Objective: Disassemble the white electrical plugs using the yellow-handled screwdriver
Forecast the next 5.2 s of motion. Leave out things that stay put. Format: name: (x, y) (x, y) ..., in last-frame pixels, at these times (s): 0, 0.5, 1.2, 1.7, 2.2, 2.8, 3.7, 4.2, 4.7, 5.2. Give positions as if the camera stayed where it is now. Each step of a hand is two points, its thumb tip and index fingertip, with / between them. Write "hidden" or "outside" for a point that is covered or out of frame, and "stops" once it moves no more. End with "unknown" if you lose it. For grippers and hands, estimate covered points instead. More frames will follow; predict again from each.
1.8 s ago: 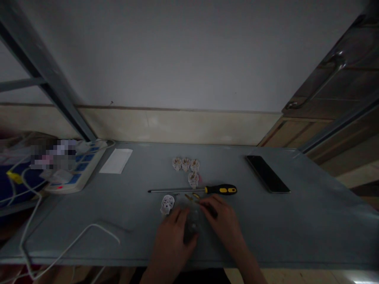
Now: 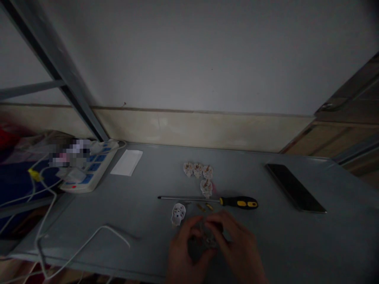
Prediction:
clear plastic plug base: (208, 235) (207, 234) (207, 235) (207, 234) (207, 234) (207, 232) (204, 232) (203, 233) (202, 232) (215, 248)
brass plug pin: (209, 207) (209, 206) (210, 231) (207, 232) (207, 230) hidden hidden hidden hidden hidden
brass plug pin: (201, 207) (201, 207) (201, 207) (201, 207) (201, 207) (201, 207) (209, 228) (207, 231) (204, 231) hidden
left hand: (207, 250)/(202, 219) (207, 251)/(201, 221) (205, 249)/(202, 219) (205, 248)/(202, 218) (205, 249)/(203, 218) (204, 251)/(201, 218) (205, 247)/(200, 217) (205, 247)/(199, 216) (205, 245)/(197, 217) (220, 265)/(207, 227)
right hand: (209, 221)/(207, 223) (216, 208)/(212, 209) (220, 232)/(215, 236) (217, 234)/(209, 238) (218, 232)/(208, 236) (214, 215)/(209, 213) (215, 230)/(210, 233) (215, 232)/(209, 234) (215, 234)/(206, 232) (231, 248)/(206, 232)

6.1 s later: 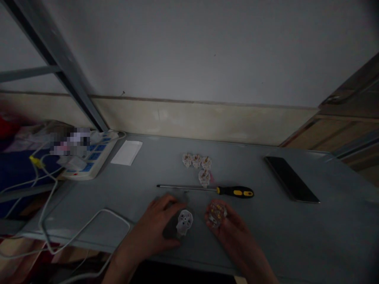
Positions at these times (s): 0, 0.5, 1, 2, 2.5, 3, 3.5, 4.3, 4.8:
yellow and black screwdriver: (213, 189) (213, 189) (213, 189) (213, 189) (213, 189) (213, 189) (213, 189) (213, 189) (226, 176)
clear plastic plug base: (216, 215) (213, 217) (209, 218) (208, 218) (206, 212) (201, 213) (202, 211) (203, 225) (200, 217)
white plug cover: (185, 222) (197, 212) (203, 217) (203, 216) (201, 212) (196, 213) (197, 211) (203, 228) (200, 220)
left hand: (173, 241)/(187, 207) (196, 231)/(198, 203) (201, 231)/(206, 207) (204, 231)/(205, 205) (203, 229)/(201, 202) (200, 225)/(199, 204) (200, 223)/(203, 200) (204, 231)/(208, 217) (184, 198)/(189, 195)
right hand: (223, 218)/(215, 203) (215, 216)/(210, 207) (207, 217)/(207, 212) (207, 213)/(207, 210) (204, 209)/(204, 207) (199, 216)/(202, 209) (199, 212)/(203, 203) (238, 199)/(237, 181) (253, 180)/(258, 168)

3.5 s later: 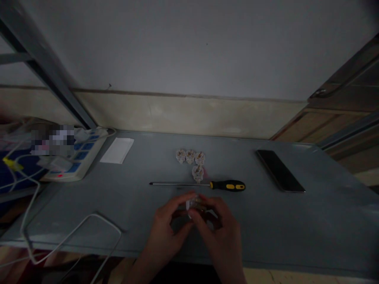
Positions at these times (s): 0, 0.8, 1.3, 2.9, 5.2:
yellow and black screwdriver: (205, 185) (205, 185) (218, 172) hidden hidden
clear plastic plug base: (194, 207) (196, 221) (192, 213) stops
white plug cover: (189, 207) (196, 224) (193, 216) stops
small metal screw: (180, 189) (180, 189) (178, 193) (189, 190) hidden
left hand: (193, 219)/(195, 197) (197, 226)/(201, 213) (176, 196)/(182, 192) (188, 191)/(180, 194) (194, 238)/(200, 201)
right hand: (191, 209)/(196, 200) (230, 193)/(229, 175) (244, 175)/(249, 162) unknown

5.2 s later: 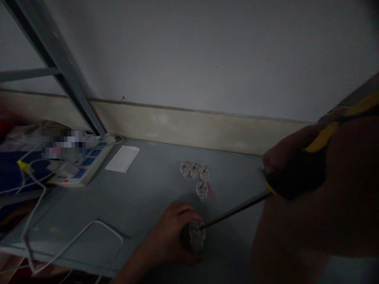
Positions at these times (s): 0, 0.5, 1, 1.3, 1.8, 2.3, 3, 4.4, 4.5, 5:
yellow and black screwdriver: hidden hidden hidden (221, 177) hidden hidden (253, 178) hidden (266, 166) (260, 151)
clear plastic plug base: (197, 234) (198, 235) (193, 228) (194, 228) (194, 226) (194, 227) (194, 225) (195, 219) stops
white plug cover: (197, 237) (198, 239) (193, 231) (194, 231) (194, 229) (194, 230) (194, 228) (195, 222) stops
left hand: (196, 266)/(203, 222) (199, 270)/(204, 223) (199, 258)/(198, 217) (199, 257)/(199, 215) (198, 246)/(198, 215) (201, 253)/(199, 215) (202, 254)/(197, 207) (196, 235)/(196, 207) (196, 234)/(196, 207) (193, 232)/(197, 208)

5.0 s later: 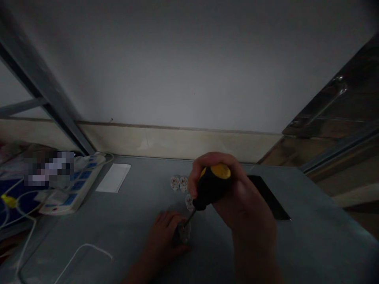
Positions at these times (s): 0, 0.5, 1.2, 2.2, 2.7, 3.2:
yellow and black screwdriver: (200, 202) (211, 201) (206, 194) (194, 182) (200, 187) (198, 188)
left hand: (184, 246)/(186, 221) (182, 245)/(187, 221) (187, 248)/(186, 221) (188, 254)/(186, 222) (189, 250)/(186, 222) (188, 251)/(186, 221)
right hand: (245, 183)/(210, 166) (250, 182)/(211, 163) (224, 189)/(227, 164) (239, 177)/(214, 159) (219, 180)/(243, 165) (235, 182)/(219, 159)

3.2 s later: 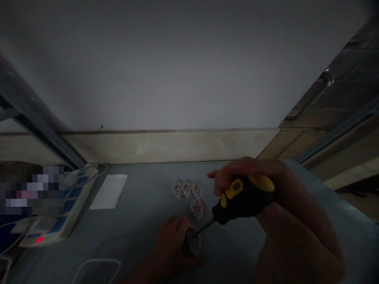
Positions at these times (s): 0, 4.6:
yellow and black screwdriver: (221, 213) (234, 219)
clear plastic plug base: (194, 241) (167, 166)
white plug cover: (194, 245) (167, 168)
white electrical plug: (197, 208) (199, 226)
left hand: (200, 265)/(194, 231) (198, 229)/(197, 217)
right hand: (270, 202)/(243, 173) (235, 210)/(244, 203)

